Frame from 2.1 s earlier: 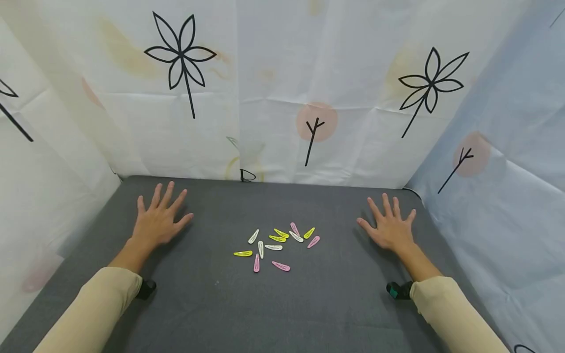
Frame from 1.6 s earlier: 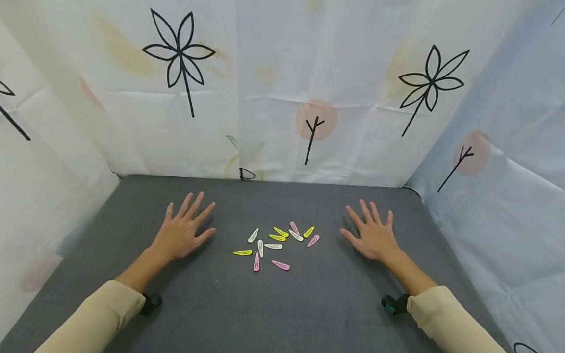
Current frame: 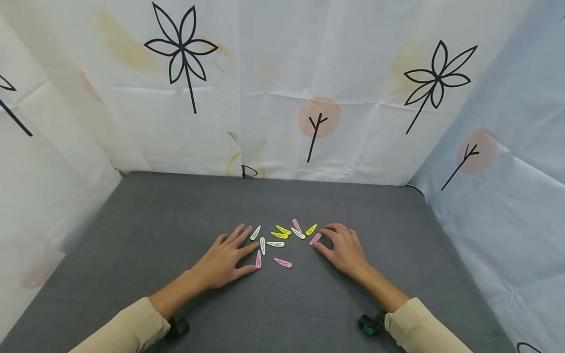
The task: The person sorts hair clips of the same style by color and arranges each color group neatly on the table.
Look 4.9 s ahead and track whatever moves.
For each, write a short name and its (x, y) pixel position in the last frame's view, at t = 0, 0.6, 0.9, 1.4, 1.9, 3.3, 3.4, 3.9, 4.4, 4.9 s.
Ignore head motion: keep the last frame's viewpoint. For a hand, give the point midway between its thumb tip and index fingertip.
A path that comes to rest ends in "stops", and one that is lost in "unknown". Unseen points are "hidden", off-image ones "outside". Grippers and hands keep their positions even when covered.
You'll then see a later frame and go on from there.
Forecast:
pink hair clip: (259, 261) (259, 260) (259, 260) (259, 260) (253, 253) (205, 239) stops
left hand: (256, 258) (259, 261) (259, 260) (258, 260) (252, 254) (202, 239) (203, 239) (203, 238) (207, 238) (253, 265)

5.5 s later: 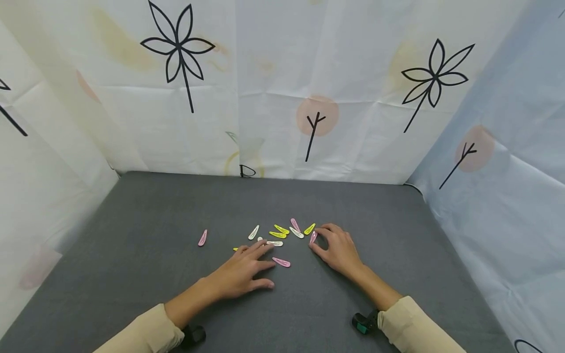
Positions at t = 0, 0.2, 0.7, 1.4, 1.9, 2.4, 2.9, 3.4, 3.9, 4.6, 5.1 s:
pink hair clip: (282, 262) (281, 262) (280, 262) (281, 263) (281, 263) (281, 262) (258, 251) (225, 240) (213, 239) stops
left hand: (274, 278) (275, 274) (280, 269) (284, 266) (283, 265) (282, 266) (259, 253) (224, 243) (212, 240) stops

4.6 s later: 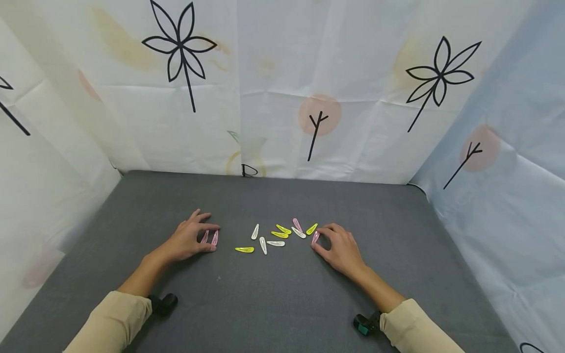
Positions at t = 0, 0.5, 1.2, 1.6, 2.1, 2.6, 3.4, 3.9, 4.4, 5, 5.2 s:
left hand: (215, 240) (214, 239) (214, 241) (217, 238) (263, 228) (291, 226) (295, 230) (295, 233) (298, 229) stops

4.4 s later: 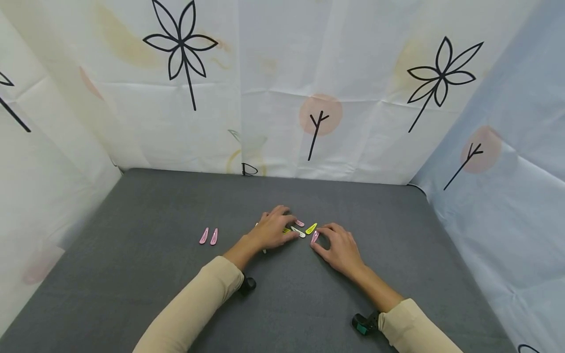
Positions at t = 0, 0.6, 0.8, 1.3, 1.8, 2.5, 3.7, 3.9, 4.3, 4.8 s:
pink hair clip: (299, 223) (298, 222) (298, 222) (297, 221) (298, 223) (292, 238) (225, 238) stops
left hand: (297, 228) (296, 227) (297, 225) (297, 223) (298, 224) (293, 238) (224, 239) stops

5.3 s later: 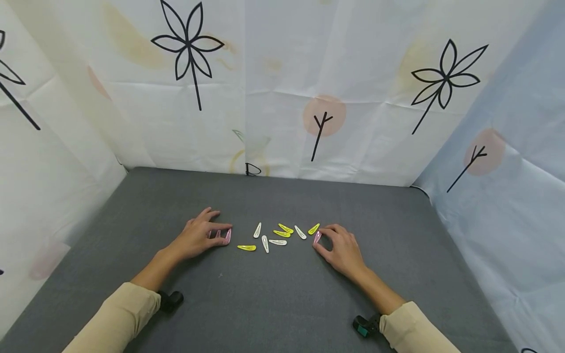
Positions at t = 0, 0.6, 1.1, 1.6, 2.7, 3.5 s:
pink hair clip: (318, 237) (318, 239) (316, 243) (314, 246) (310, 246) (308, 243)
right hand: (315, 240) (316, 241) (318, 244) (318, 251) (312, 248) (305, 245)

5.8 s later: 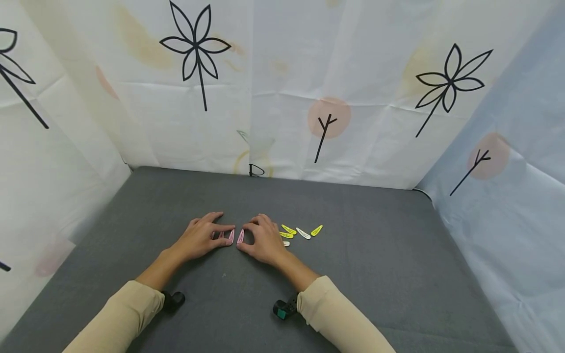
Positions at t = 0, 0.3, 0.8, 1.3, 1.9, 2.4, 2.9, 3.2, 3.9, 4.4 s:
right hand: (237, 237) (237, 237) (237, 236) (253, 232) (312, 229) stops

